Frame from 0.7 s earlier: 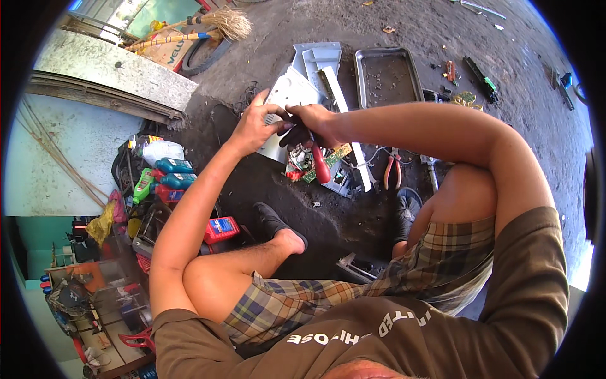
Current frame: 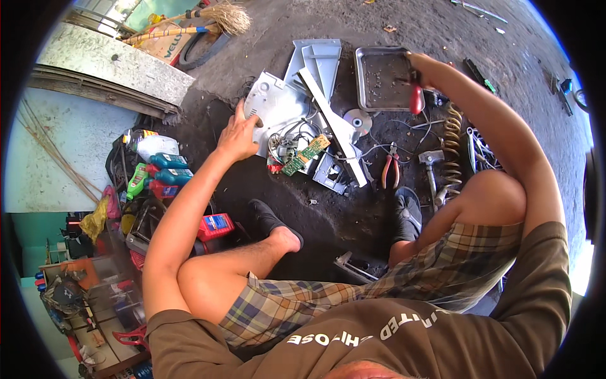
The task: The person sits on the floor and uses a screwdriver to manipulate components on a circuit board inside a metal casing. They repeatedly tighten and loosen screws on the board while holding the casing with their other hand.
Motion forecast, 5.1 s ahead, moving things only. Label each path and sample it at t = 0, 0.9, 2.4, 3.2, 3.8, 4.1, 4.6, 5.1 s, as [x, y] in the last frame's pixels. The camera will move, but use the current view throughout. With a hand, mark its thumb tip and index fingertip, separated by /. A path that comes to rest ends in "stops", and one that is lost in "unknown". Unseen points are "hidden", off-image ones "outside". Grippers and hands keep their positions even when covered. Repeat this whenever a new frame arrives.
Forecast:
red-handled screwdriver: [416, 93] [352, 182] [328, 152] [328, 149] [328, 149] [326, 146] [328, 148] [334, 147]
right hand: [401, 53]/[396, 63] [347, 183]/[348, 185] [322, 152]/[321, 152] [322, 151]/[321, 149] [323, 152]/[321, 147] [325, 151]/[323, 146] [324, 153]/[326, 148] [326, 146]/[326, 147]

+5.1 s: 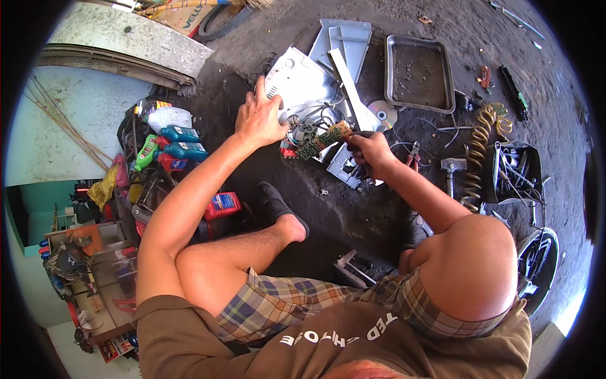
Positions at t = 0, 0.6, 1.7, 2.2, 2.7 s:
right hand: [348, 138]/[347, 138] [347, 143]/[353, 136] [352, 134]/[354, 137] [350, 145]/[356, 138] [357, 137]/[362, 132]

